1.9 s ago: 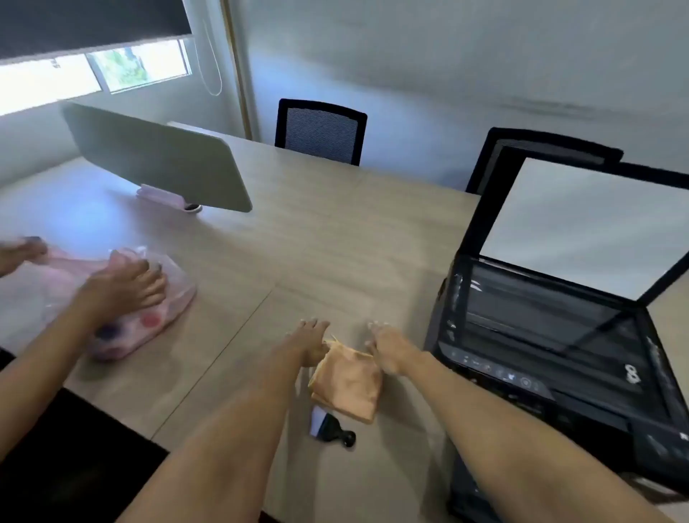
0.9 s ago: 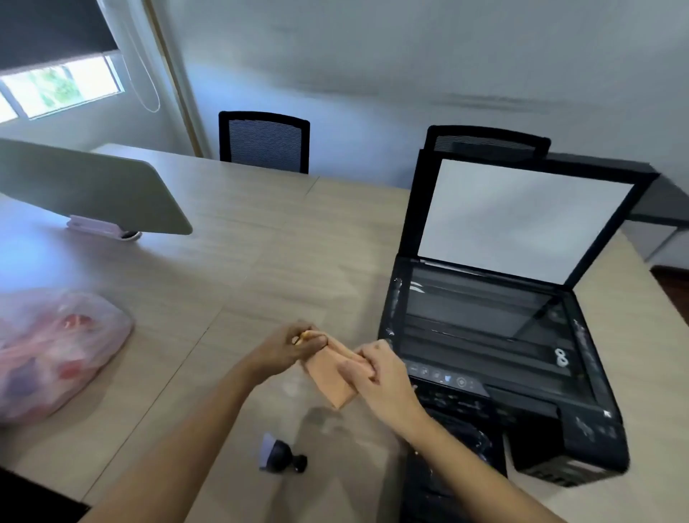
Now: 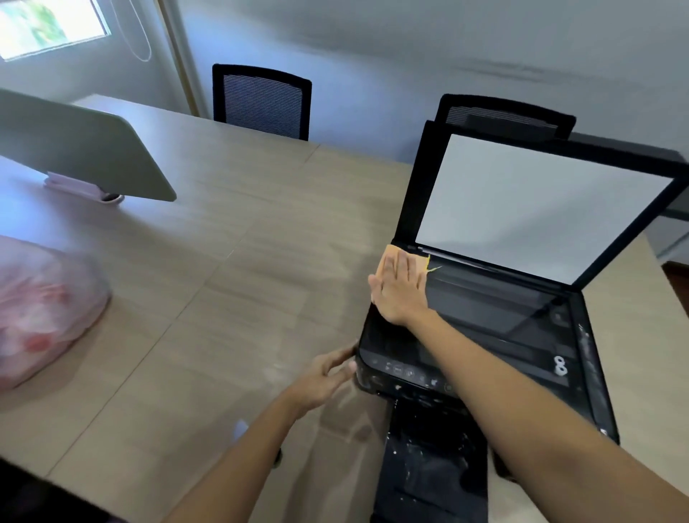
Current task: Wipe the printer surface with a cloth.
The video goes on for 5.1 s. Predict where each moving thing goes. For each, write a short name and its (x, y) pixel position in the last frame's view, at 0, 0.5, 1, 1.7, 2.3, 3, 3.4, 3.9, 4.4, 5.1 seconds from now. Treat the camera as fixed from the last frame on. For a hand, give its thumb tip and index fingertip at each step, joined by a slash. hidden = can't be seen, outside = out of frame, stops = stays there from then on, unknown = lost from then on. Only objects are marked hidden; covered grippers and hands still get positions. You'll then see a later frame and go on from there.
orange cloth: (405, 267) (403, 259) (404, 256) (400, 265) (412, 348) (519, 382) (547, 398) (532, 395) (598, 321) (588, 308)
left hand: (354, 365)/(360, 344) (355, 361)/(360, 347) (356, 362)/(361, 346) (357, 360)/(360, 346) (356, 363)/(362, 348) (362, 343)/(369, 321) (360, 338)/(361, 320) (367, 314)/(367, 323) (370, 313)/(358, 319) (373, 315)/(368, 330)
right hand: (374, 277)/(393, 257) (379, 270)/(395, 253) (381, 272)/(393, 251) (374, 281)/(390, 260) (408, 387)/(400, 351) (483, 402)/(495, 371) (519, 426)/(527, 384) (534, 425)/(504, 401) (564, 333)/(571, 313) (569, 319)/(568, 307)

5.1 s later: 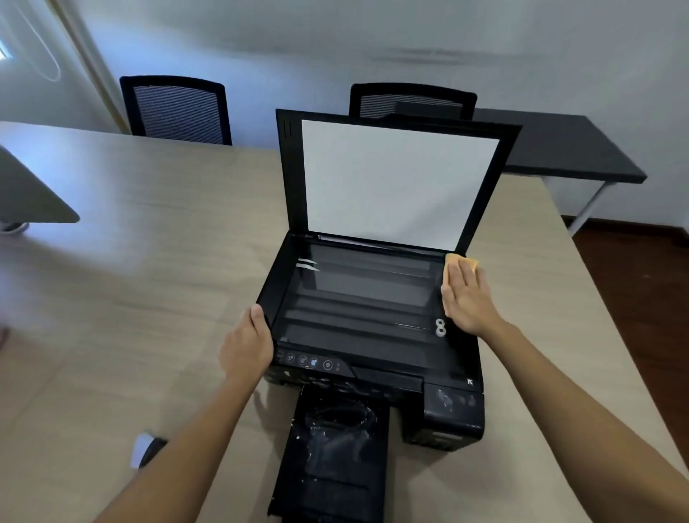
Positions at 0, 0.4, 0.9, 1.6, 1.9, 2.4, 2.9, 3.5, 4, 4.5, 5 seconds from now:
orange cloth: (460, 270) (461, 279) (458, 264) (465, 363) (442, 371) (466, 366) (453, 322) (444, 369) (390, 362) (363, 350) (378, 363)
right hand: (447, 283)/(456, 272) (450, 293)/(457, 274) (453, 281)/(454, 272) (432, 383)/(443, 361) (425, 408)/(430, 367) (464, 388)/(469, 356) (442, 334)/(447, 309) (451, 406)/(430, 370) (415, 404)/(376, 365) (370, 388)/(341, 354) (380, 395)/(360, 376)

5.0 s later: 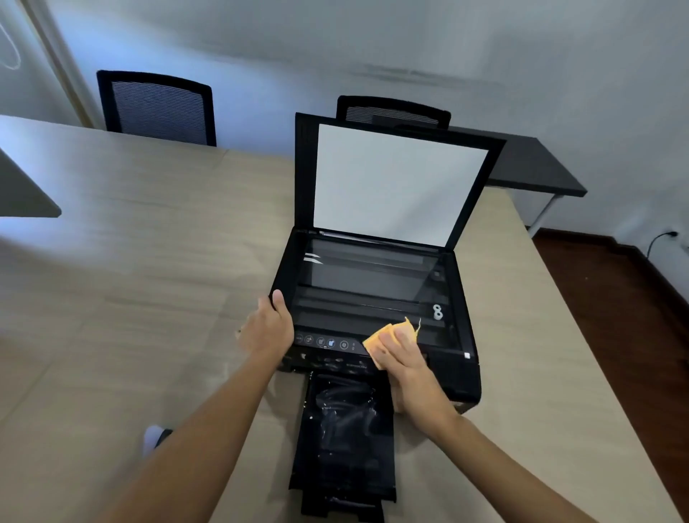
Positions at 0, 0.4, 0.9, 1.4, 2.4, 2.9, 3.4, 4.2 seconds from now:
orange cloth: (390, 342) (342, 362) (230, 407) (273, 343) (284, 317) (324, 342) (281, 334) (380, 350)
left hand: (275, 293)/(268, 309) (280, 334)/(296, 319) (206, 401)/(227, 394) (261, 346)/(282, 340) (301, 320)/(306, 302) (336, 344)/(302, 357) (290, 335)/(258, 339) (400, 333)/(354, 352)
right hand: (393, 370)/(374, 355) (355, 337)/(336, 331) (422, 330)/(427, 305) (449, 322)/(475, 311) (457, 328)/(473, 311) (458, 328)/(471, 311) (460, 328)/(468, 311) (462, 327)/(467, 315)

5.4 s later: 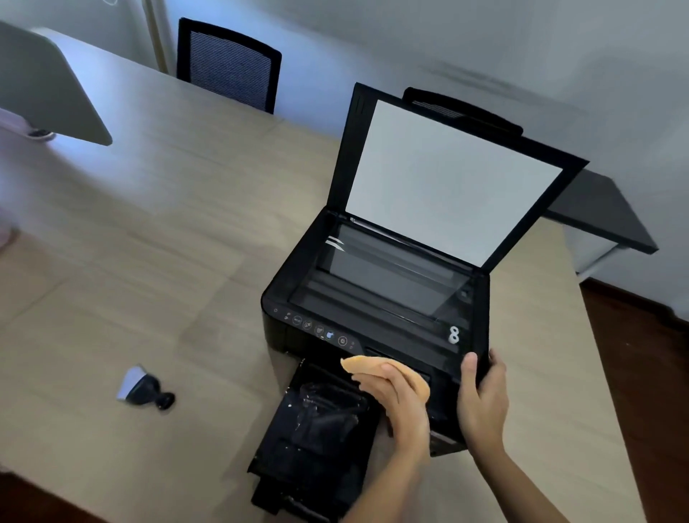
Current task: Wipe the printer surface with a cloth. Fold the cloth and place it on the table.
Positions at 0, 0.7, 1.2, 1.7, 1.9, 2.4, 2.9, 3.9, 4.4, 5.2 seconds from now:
orange cloth: (388, 372) (433, 416) (324, 331) (276, 307) (285, 302) (283, 348) (244, 331) (154, 293) (160, 332) (193, 338)
left hand: (386, 357)/(357, 365) (461, 432)/(452, 419) (346, 323)/(320, 290) (309, 285)/(280, 260) (280, 263)/(273, 276) (267, 297)/(281, 327) (249, 302)/(248, 302) (95, 256)/(67, 259) (64, 349)/(67, 341) (157, 339)/(171, 328)
right hand: (472, 356)/(486, 346) (494, 353)/(477, 357) (507, 355)/(482, 358) (498, 358)/(482, 360) (498, 357)/(486, 357) (499, 356)/(487, 357) (416, 372)/(420, 353) (243, 254)/(236, 250) (224, 382)/(216, 373) (230, 357)/(235, 361)

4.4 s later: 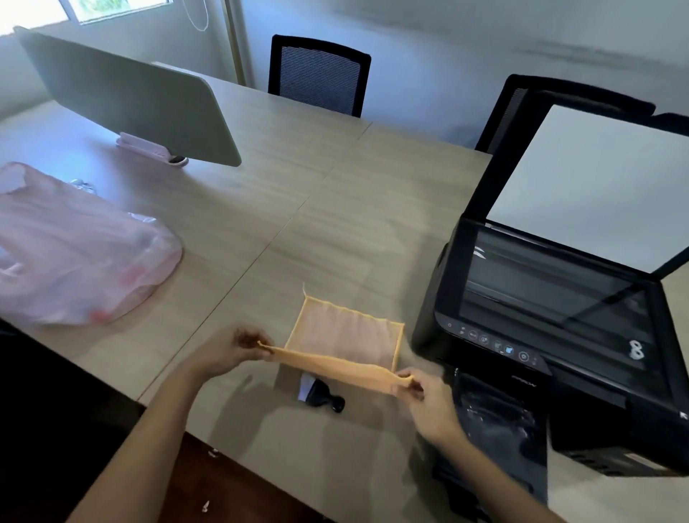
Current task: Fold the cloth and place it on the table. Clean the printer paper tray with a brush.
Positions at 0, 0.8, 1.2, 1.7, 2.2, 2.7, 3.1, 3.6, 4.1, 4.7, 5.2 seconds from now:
orange cloth: (342, 345) (349, 347) (319, 340) (337, 339) (345, 346) stops
small black brush with white bristles: (319, 394) (319, 394) (319, 394) (319, 394) (319, 394) (536, 467) outside (543, 484) (456, 428) (461, 372) (446, 367)
left hand: (267, 359)/(274, 354) (318, 347)/(324, 337) (309, 321)/(307, 321) (322, 336)/(329, 323) (326, 363)/(338, 344) (425, 456)/(433, 461) (440, 485)/(448, 479) (442, 482)/(448, 479) (445, 482)/(447, 482) (444, 481)/(447, 479) (450, 482)/(442, 476)
right hand: (399, 392)/(391, 384) (385, 365)/(389, 369) (335, 330)/(330, 338) (338, 373)/(353, 341) (327, 405)/(335, 387) (558, 462)/(549, 467) (528, 515)/(534, 504) (550, 479)/(553, 471) (460, 432)/(470, 431) (479, 396)/(475, 382) (462, 381)/(454, 370)

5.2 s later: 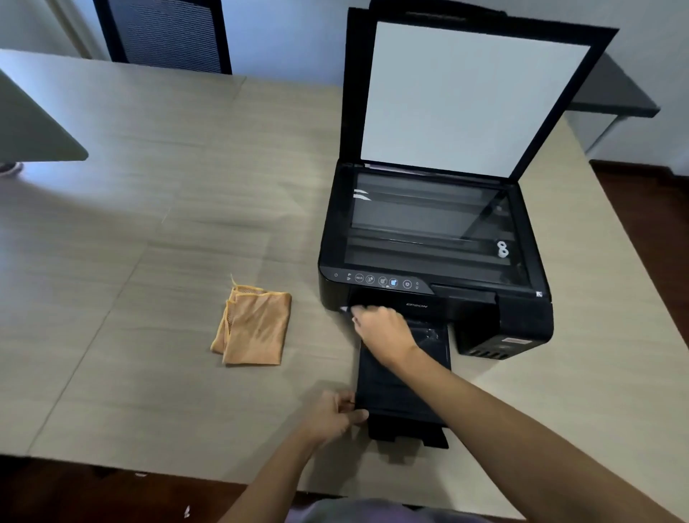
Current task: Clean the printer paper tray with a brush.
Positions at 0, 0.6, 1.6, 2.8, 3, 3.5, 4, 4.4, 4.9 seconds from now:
small black brush with white bristles: (350, 313) (404, 322) (453, 334) (416, 334) (385, 345) (408, 387) (388, 396) (439, 391) (415, 352)
right hand: (366, 322)/(359, 313) (405, 326)/(405, 320) (449, 343)/(449, 336) (413, 333)/(415, 338) (384, 345)/(383, 350) (403, 382)/(405, 385) (389, 398)/(389, 391) (439, 414)/(441, 407) (415, 354)/(415, 352)

